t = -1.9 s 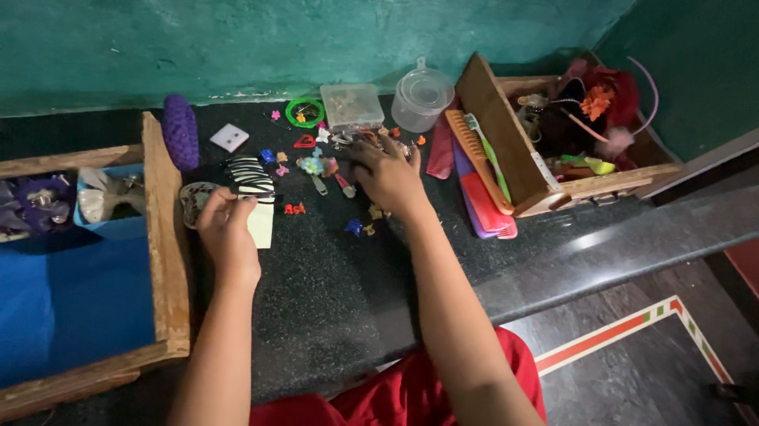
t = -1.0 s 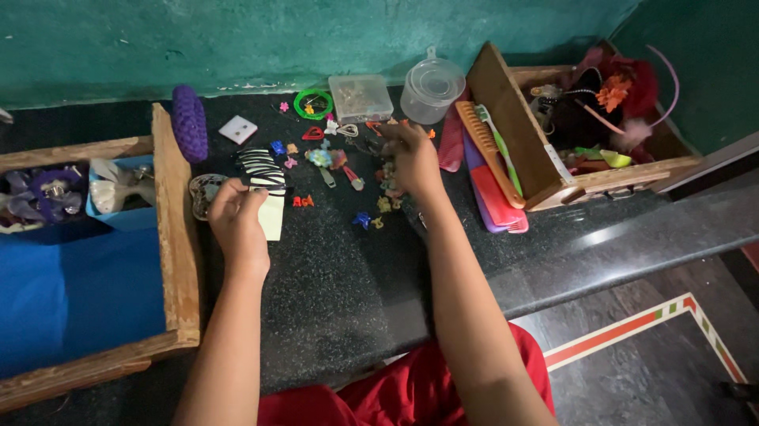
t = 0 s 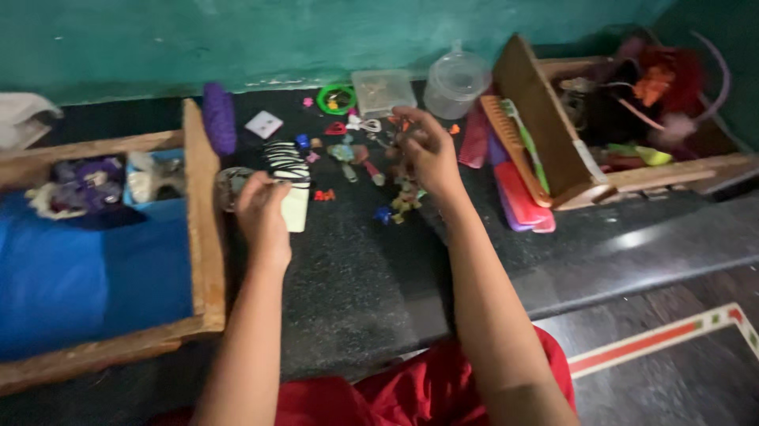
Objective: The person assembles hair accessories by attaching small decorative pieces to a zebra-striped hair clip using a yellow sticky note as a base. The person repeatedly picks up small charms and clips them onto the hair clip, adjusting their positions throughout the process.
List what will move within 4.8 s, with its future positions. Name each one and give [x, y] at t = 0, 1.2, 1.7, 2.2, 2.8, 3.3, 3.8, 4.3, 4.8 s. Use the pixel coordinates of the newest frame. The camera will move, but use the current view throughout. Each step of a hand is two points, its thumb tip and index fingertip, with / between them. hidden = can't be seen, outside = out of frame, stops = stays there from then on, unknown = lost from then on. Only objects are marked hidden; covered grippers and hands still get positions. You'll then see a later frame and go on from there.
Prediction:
pale yellow card with black hair clips: [289, 183] [324, 193] [326, 195] [326, 240] [307, 193] [311, 200] [313, 201] [324, 204] [334, 206]
black snap hair clip: [401, 137] hidden hidden hidden [329, 179] [336, 172] [336, 172] [327, 171] [326, 174]
left hand: [286, 185]/[275, 179] [322, 201]/[307, 158] [313, 192]/[291, 157] [342, 207]/[335, 205] [298, 186]/[300, 162] [305, 186]/[298, 162] [307, 186]/[298, 160] [320, 188]/[312, 162] [321, 186]/[313, 165]
right hand: [402, 141]/[398, 114] [329, 183]/[331, 174] [361, 196]/[346, 181] [355, 193]/[344, 190] [352, 178]/[348, 175] [355, 171]/[352, 164] [357, 170]/[353, 161] [349, 169]/[345, 165] [345, 169]/[342, 166]

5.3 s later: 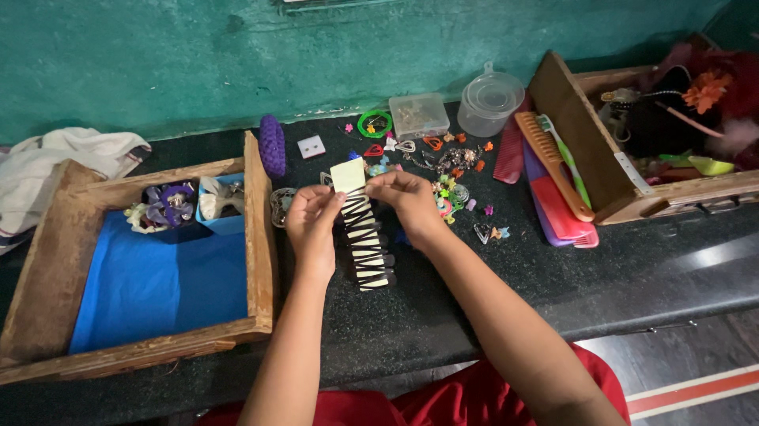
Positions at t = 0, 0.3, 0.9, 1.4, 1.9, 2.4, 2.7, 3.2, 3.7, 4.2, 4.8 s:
pale yellow card with black hair clips: [363, 225] [362, 223] [324, 229] [326, 231] stops
pale green decorated hair clip: [378, 169] [378, 169] [378, 169] [408, 162] [401, 169] [393, 176] stops
left hand: [339, 197]/[327, 191] [337, 197]/[326, 191] [296, 202]/[289, 197] [296, 206]/[292, 197] [299, 207]/[293, 198] stops
right hand: [372, 190]/[369, 187] [372, 191]/[369, 186] [345, 221]/[328, 187] [372, 204]/[374, 170] [395, 186]/[403, 148] [391, 196]/[422, 153] [387, 203]/[408, 164] [481, 146]/[491, 151] [442, 189]/[439, 184] [442, 175]/[436, 170] [430, 170]/[430, 160]

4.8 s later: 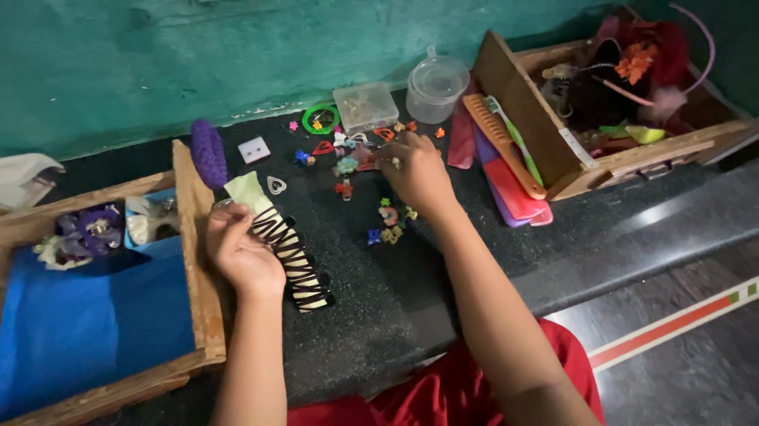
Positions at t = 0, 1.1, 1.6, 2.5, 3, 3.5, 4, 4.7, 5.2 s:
pale yellow card with black hair clips: [281, 241] [285, 243] [290, 236] [286, 239] [284, 240] [284, 240] [292, 237] [298, 242] [307, 243]
left hand: [245, 221]/[237, 213] [250, 219]/[244, 212] [263, 216]/[264, 195] [258, 218]/[256, 198] [257, 219]/[255, 202] [256, 217]/[253, 200] [264, 212]/[230, 192] [268, 206]/[267, 201] [280, 206]/[278, 203]
right hand: [380, 165]/[378, 155] [381, 176]/[374, 164] [399, 140]/[391, 147] [376, 152]/[389, 166] [319, 199]/[318, 166] [315, 207]/[316, 176] [328, 180]/[332, 174] [323, 191]/[318, 184] [318, 197]/[315, 184]

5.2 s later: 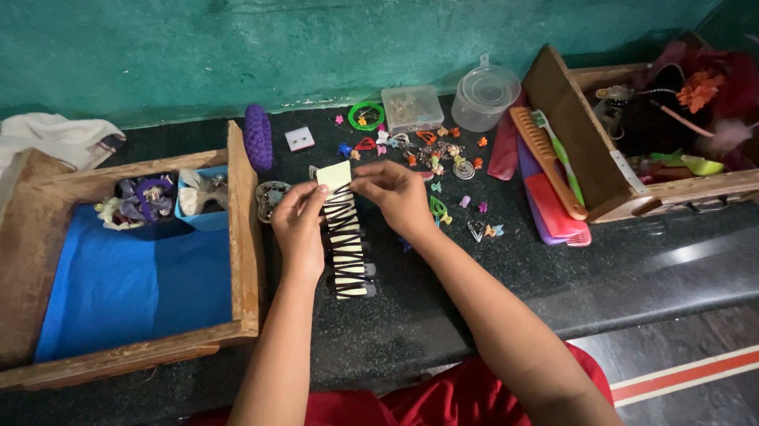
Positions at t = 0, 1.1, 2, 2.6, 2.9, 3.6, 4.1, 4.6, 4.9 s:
pale yellow card with black hair clips: [344, 230] [338, 227] [329, 195] [351, 180] [355, 180] [355, 170] stops
thin black bobby pin: [340, 188] [359, 175] [337, 209] hidden hidden [338, 197] [342, 192] stops
left hand: [323, 190]/[321, 187] [317, 188]/[315, 191] [304, 200]/[303, 195] [316, 202]/[316, 194] [325, 207]/[324, 195] [337, 203]/[338, 190] [332, 197]/[324, 180] stops
right hand: [360, 186]/[358, 173] [373, 175]/[378, 163] [353, 202]/[354, 190] [357, 200]/[361, 194] [355, 202]/[358, 195] [353, 199]/[378, 179] [357, 193]/[380, 175] [357, 193]/[361, 183] [352, 194]/[355, 184]

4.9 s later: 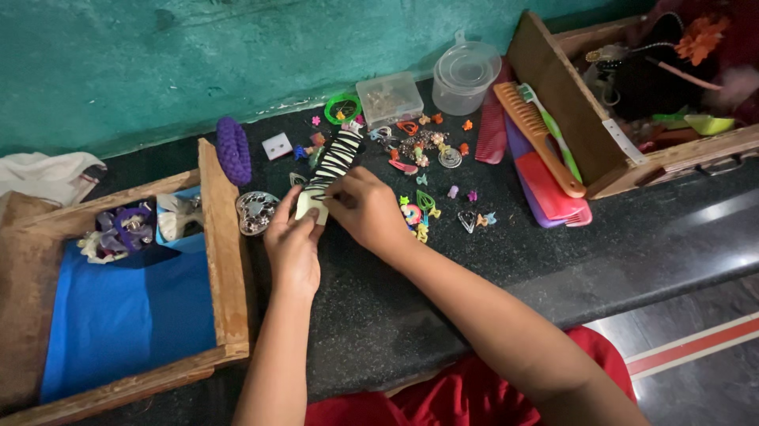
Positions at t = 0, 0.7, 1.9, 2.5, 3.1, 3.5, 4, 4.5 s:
pale yellow card with black hair clips: [331, 173] [326, 172] [329, 184] [332, 181] [331, 184] [324, 179] [327, 180] [371, 243]
pink snap hair clip: [402, 167] [402, 167] hidden hidden hidden [368, 213] [368, 221] [368, 231]
left hand: [314, 210]/[301, 185] [315, 216]/[300, 190] [319, 213]/[319, 203] [331, 224]/[327, 202] [330, 224]/[324, 202] [319, 221]/[313, 199] [341, 222]/[336, 199] [344, 232]/[327, 195]
right hand: [328, 203]/[330, 192] [330, 202]/[333, 194] [401, 170]/[408, 156] [393, 155]/[391, 134] [361, 214]/[340, 195] [361, 204]/[355, 207] [349, 195]/[352, 197] [386, 230]/[380, 223]

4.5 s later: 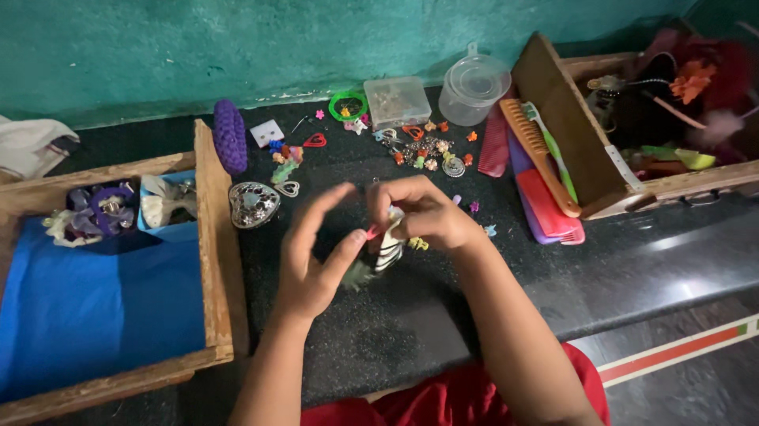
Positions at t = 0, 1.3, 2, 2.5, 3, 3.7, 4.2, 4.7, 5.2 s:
pale yellow card with black hair clips: [382, 246] [318, 212] [340, 216] [341, 223] [334, 223] [323, 223] [332, 208] [329, 215] [321, 199]
pink snap hair clip: [372, 232] [359, 191] [343, 205] [347, 215] [336, 226] [323, 227] [333, 213] [334, 213] [324, 201]
left hand: [358, 233]/[342, 192] [309, 213]/[309, 207] [339, 220]/[335, 193] [325, 217]/[335, 208] [322, 216]/[325, 207] [309, 208]/[313, 202] [324, 218]/[323, 206] [313, 216]/[309, 196] [304, 204]/[300, 185]
right hand: [399, 234]/[393, 226] [373, 193]/[366, 183] [357, 210]/[366, 184] [358, 221]/[368, 184] [349, 231]/[352, 214] [341, 219]/[342, 209] [351, 206]/[375, 178] [347, 207]/[363, 184] [351, 204]/[346, 181]

